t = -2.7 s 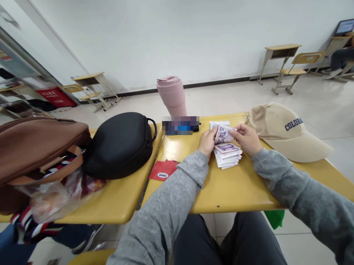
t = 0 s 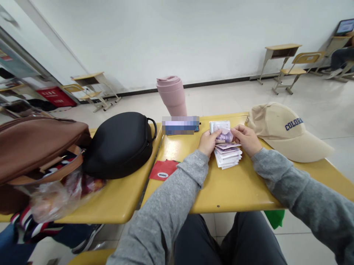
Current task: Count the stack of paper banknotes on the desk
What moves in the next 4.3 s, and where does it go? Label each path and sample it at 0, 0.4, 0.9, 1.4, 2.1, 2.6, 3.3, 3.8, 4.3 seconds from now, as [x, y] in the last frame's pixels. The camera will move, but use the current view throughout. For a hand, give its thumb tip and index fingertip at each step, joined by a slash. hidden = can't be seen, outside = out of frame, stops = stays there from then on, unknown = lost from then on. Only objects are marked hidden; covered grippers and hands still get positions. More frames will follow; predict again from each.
left hand: [222, 130]/[222, 130] [221, 129]/[221, 131] [216, 125]/[220, 131] [217, 125]/[220, 130] [217, 125]/[219, 132] [218, 126]/[220, 129] [223, 131]/[222, 130] [216, 126]/[219, 130] [217, 126]/[219, 131]

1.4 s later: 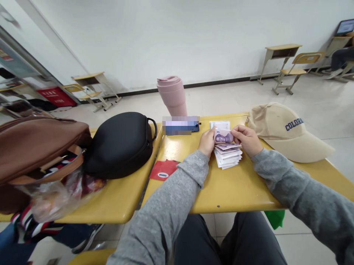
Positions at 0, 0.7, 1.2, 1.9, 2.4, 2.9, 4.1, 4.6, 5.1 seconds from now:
left hand: [217, 125]/[220, 130] [217, 125]/[219, 132] [218, 126]/[221, 129] [224, 131]/[222, 130] [217, 126]/[219, 130] [217, 126]/[220, 131] [218, 126]/[220, 130] [224, 131]/[222, 130] [217, 126]/[220, 130]

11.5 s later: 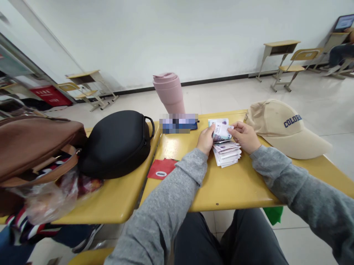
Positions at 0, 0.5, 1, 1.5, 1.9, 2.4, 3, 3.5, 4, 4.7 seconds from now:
left hand: [216, 123]/[219, 127] [216, 123]/[218, 128] [215, 123]/[218, 128] [216, 124]/[218, 128] [216, 124]/[219, 128] [216, 123]/[218, 127] [218, 126]/[220, 127] [222, 128]/[221, 128] [218, 125]/[220, 127] [218, 124]/[220, 127]

